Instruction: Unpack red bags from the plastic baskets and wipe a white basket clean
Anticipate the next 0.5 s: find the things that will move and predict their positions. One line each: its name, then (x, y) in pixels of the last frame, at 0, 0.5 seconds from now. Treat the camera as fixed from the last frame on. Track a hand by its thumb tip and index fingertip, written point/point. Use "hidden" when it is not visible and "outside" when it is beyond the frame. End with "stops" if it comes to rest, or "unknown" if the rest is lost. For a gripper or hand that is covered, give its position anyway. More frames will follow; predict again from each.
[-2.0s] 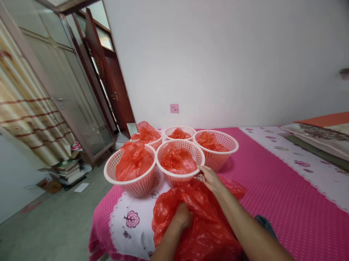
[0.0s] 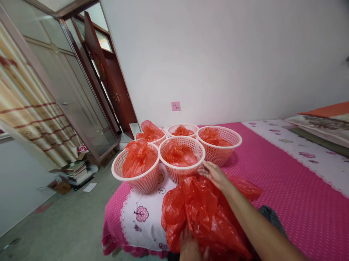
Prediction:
left hand: (206, 253)/(198, 226) (201, 239)/(197, 223)
right hand: (201, 162)/(202, 165) (275, 236)/(274, 233)

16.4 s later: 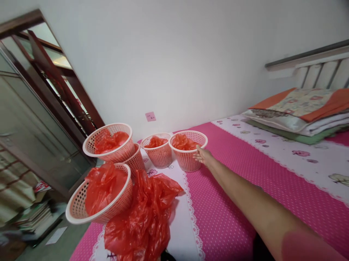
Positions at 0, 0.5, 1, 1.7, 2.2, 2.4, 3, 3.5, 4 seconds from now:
white perforated plastic basket: (189, 151) (194, 168) (209, 203) (217, 201) (215, 192) (213, 195) stops
red plastic bag: (184, 143) (192, 159) (205, 202) (209, 191) (219, 200) (205, 181) (207, 181) (204, 174) (210, 181)
right hand: (196, 145)/(193, 150) (211, 159)/(213, 163) (239, 213)/(235, 218) (241, 209)/(238, 218) (248, 206)/(251, 216) (247, 201)/(252, 208) (232, 174)/(228, 162) (288, 165)/(290, 166) (241, 175)/(246, 179)

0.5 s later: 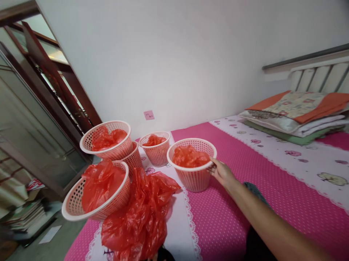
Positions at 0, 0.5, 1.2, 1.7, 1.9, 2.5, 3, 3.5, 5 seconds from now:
white perforated plastic basket: (192, 165) (206, 198) (214, 196) (213, 188) (210, 190) stops
red plastic bag: (190, 157) (202, 198) (207, 187) (216, 195) (203, 177) (205, 177) (202, 171) (207, 177) (209, 184)
right hand: (209, 157)/(211, 161) (235, 208)/(231, 214) (237, 205)/(234, 213) (243, 201)/(246, 212) (243, 197)/(248, 204) (229, 171)/(226, 160) (282, 162)/(283, 163) (237, 172)/(242, 176) (238, 181)/(230, 167)

